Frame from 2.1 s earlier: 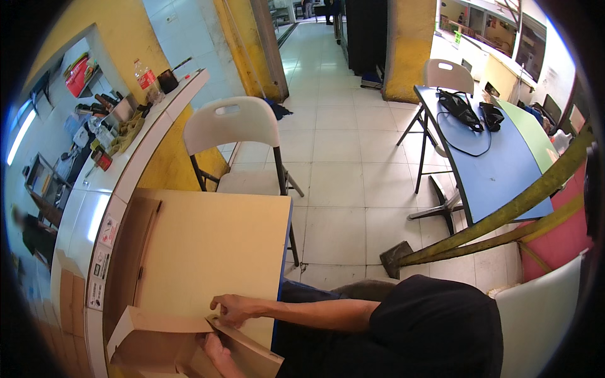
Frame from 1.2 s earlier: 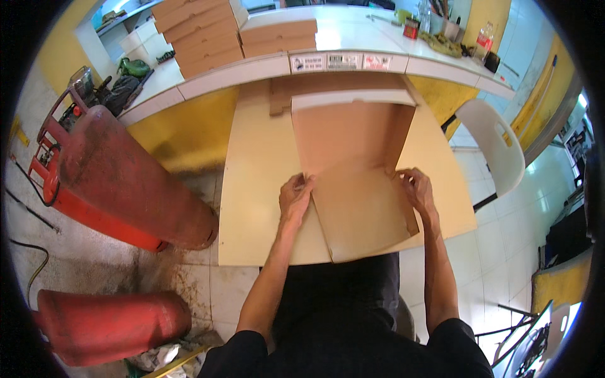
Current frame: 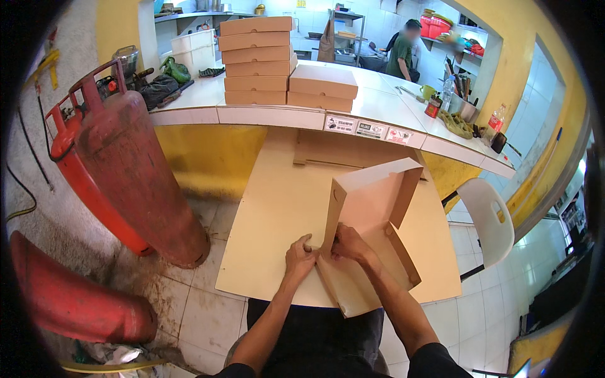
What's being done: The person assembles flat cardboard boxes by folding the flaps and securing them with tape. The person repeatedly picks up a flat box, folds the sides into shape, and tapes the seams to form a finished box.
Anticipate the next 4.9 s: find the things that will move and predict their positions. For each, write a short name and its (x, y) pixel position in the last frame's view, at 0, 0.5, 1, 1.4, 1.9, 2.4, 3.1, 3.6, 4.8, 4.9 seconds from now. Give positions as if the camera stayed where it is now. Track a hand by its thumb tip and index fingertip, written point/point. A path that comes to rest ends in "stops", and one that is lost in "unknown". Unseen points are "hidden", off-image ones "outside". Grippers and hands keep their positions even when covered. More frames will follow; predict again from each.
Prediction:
brown cardboard pizza box: (369, 232) (373, 235) (372, 239) (370, 238) (368, 241) (367, 241) (351, 244) (347, 266) (316, 250) (315, 249)
left hand: (320, 251)/(310, 234) (324, 252)/(318, 242) (325, 253)/(321, 247) (321, 255)/(314, 243) (317, 257)/(312, 243) (323, 263)/(306, 232) (302, 237)/(307, 229) (281, 267)/(289, 239) (268, 279)/(266, 279) (268, 277)/(267, 275)
right hand: (333, 245)/(333, 238) (326, 249)/(330, 249) (328, 250)/(327, 249) (327, 251)/(324, 251) (325, 258)/(322, 251) (327, 252)/(331, 248) (398, 227)/(398, 226) (394, 276)/(400, 259) (337, 294)/(342, 274) (339, 293)/(341, 274)

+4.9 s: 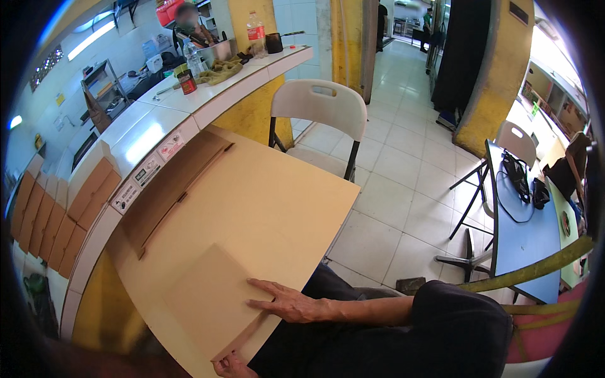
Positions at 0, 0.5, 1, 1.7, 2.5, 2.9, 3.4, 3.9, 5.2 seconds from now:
brown cardboard pizza box: (217, 302) (215, 300) (185, 222) (96, 149) (80, 176) (79, 170) stops
left hand: (227, 352)/(226, 350) (227, 349)/(208, 344) (181, 284)/(181, 277) (178, 268)/(179, 269) (181, 269)/(181, 270) (178, 269)/(179, 270) (176, 268)/(178, 269) (177, 267)/(178, 268) (168, 266)/(170, 265)
right hand: (269, 310)/(248, 302) (276, 311)/(251, 292) (245, 224)/(247, 199) (113, 110)/(123, 104) (101, 143)/(102, 130) (149, 216)/(149, 210) (163, 221)/(162, 216) (164, 210)/(163, 208) (191, 199)/(179, 204)

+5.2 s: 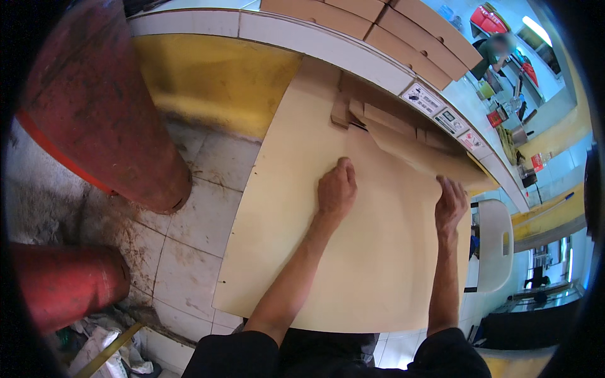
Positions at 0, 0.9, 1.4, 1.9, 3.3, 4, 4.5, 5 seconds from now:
brown cardboard pizza box: (421, 149) (398, 259) (373, 261) (475, 298) (440, 371) outside (446, 340) (464, 362)
left hand: (352, 167)/(347, 165) (270, 186)/(274, 179) (305, 198)/(287, 166) (474, 346)/(486, 310) outside/(457, 346) unknown
right hand: (444, 188)/(438, 176) (391, 318)/(388, 310) (326, 340)/(332, 319) unknown

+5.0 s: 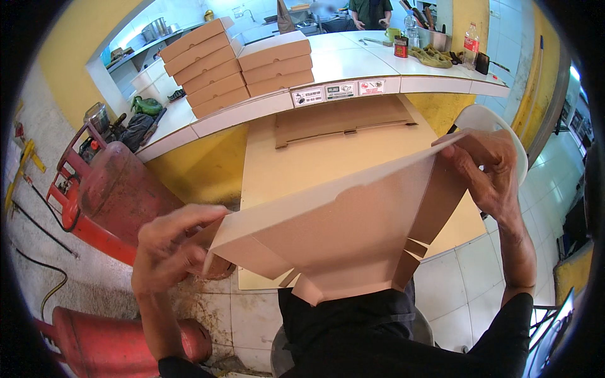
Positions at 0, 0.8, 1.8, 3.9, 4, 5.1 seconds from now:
brown cardboard pizza box: (345, 232) (335, 251) (327, 226) (313, 206) (313, 206) (339, 223)
left hand: (211, 247)/(219, 213) (204, 202)/(216, 227) (160, 201)/(226, 192) (275, 225)/(277, 211) (274, 223)/(275, 209) (288, 218)/(297, 226)
right hand: (443, 160)/(440, 146) (493, 237)/(470, 234) (433, 126)/(426, 137) (397, 207)/(392, 202) (394, 212)/(389, 205) (415, 195)/(395, 198)

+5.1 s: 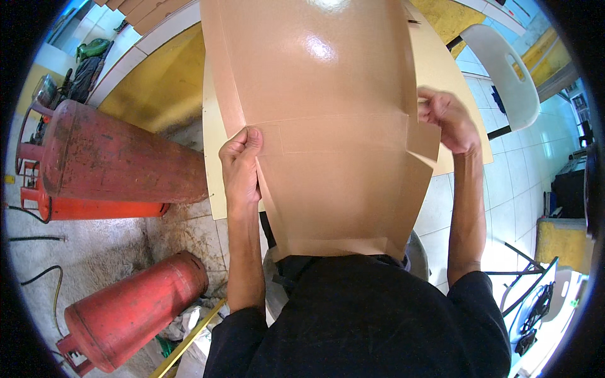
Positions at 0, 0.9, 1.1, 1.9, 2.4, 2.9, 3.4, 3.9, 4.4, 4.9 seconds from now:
brown cardboard pizza box: (326, 128) (330, 146) (333, 147) (335, 154) (339, 155) (332, 155) (331, 151) (335, 147) stops
left hand: (257, 125)/(270, 134) (277, 140)/(290, 146) (284, 147)/(298, 153) (290, 191)/(303, 203) (303, 220)/(308, 225) (312, 232)/(316, 237) (314, 231)/(317, 234) (303, 211)/(316, 223) (305, 211)/(315, 225) (316, 230)/(317, 248)
right hand: (433, 100)/(403, 100) (386, 136)/(375, 147) (389, 139)/(376, 145) (389, 177)/(386, 190) (390, 200)/(387, 209) (391, 215)/(389, 213) (394, 218)/(388, 204) (395, 204)/(393, 194) (396, 209)/(386, 216) (400, 211)/(393, 211)

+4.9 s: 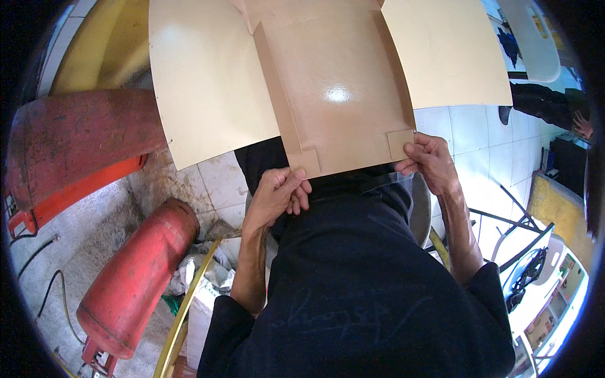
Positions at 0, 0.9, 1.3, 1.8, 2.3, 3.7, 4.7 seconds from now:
brown cardboard pizza box: (326, 61) (379, 69) (489, 69) outside outside (460, 173) (276, 38)
left hand: (301, 166)/(304, 187) (396, 185)/(377, 176) (496, 161)/(507, 36) unknown
right hand: (405, 142)/(396, 140) (492, 159)/(497, 147) unknown

